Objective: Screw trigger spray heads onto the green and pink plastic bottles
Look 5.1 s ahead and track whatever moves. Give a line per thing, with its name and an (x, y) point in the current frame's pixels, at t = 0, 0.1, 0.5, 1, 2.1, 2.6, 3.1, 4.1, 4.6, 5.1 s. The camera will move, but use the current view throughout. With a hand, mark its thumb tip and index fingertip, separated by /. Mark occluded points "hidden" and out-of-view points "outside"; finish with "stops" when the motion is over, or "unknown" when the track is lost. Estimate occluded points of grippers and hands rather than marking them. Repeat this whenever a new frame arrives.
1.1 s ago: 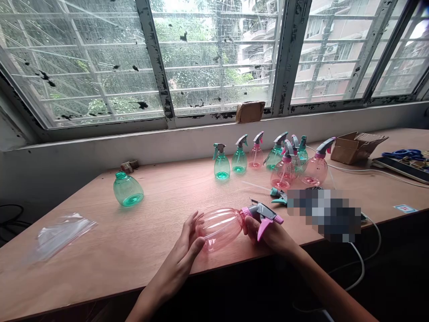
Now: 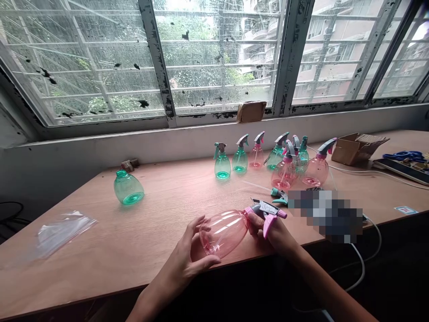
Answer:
pink plastic bottle: (223, 233) (223, 234) (224, 234) (225, 235) (225, 238) (231, 213) (237, 170) (233, 171) stops
pink and grey trigger spray head: (267, 212) (267, 212) (269, 211) (270, 212) (228, 215) (230, 188) (233, 153) (231, 149) stops
green plastic bottle: (128, 189) (128, 189) (128, 189) (128, 189) (128, 189) (128, 189) (128, 189) (135, 188) (184, 217) (185, 221)
teal and grey trigger spray head: (280, 196) (280, 196) (280, 196) (280, 196) (280, 196) (280, 196) (280, 196) (267, 205) (249, 212) (271, 209)
left hand: (217, 256)/(206, 216) (219, 259)/(205, 215) (211, 251)/(206, 217) (222, 265)/(211, 221) (230, 269)/(219, 228) (223, 257)/(221, 229) (221, 258)/(220, 228) (143, 186)/(129, 179) (183, 223)/(164, 203) (188, 228)/(185, 210)
right hand: (248, 212)/(253, 232) (248, 212)/(253, 233) (249, 212)/(255, 233) (250, 215)/(256, 227) (239, 253)/(230, 216) (234, 228)/(236, 200) (231, 180)/(239, 169) (262, 207)/(263, 195) (246, 208)/(247, 196) (266, 206)/(267, 205)

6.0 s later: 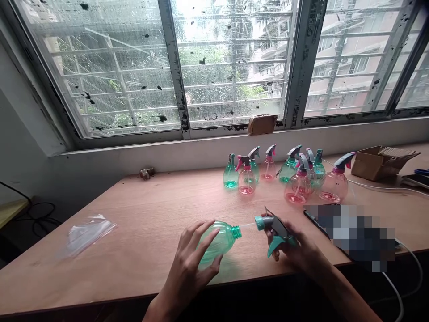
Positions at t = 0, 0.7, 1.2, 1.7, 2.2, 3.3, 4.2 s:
green plastic bottle: (216, 242) (235, 245) (235, 244) (236, 247) (236, 243) (236, 244) (234, 240)
teal and grey trigger spray head: (276, 231) (287, 230) (289, 236) (283, 229) stops
left hand: (214, 251)/(221, 232) (238, 272)/(231, 226) (233, 267)/(222, 226) (224, 252)/(225, 228) (235, 270)/(222, 225) (227, 256)/(220, 225) (232, 268)/(219, 223)
right hand: (281, 221)/(263, 216) (264, 231)/(256, 218) (266, 230)/(258, 231) (260, 224)/(264, 238) (260, 225)/(263, 238) (259, 225)/(266, 241) (258, 225)/(267, 244)

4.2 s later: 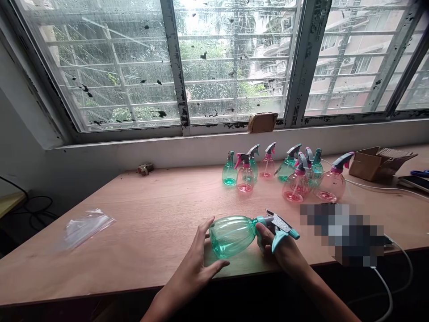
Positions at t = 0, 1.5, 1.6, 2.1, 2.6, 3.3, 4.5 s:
left hand: (229, 263)/(217, 219) (228, 257)/(217, 219) (221, 246)/(216, 220) (230, 273)/(218, 221) (230, 264)/(219, 221) stops

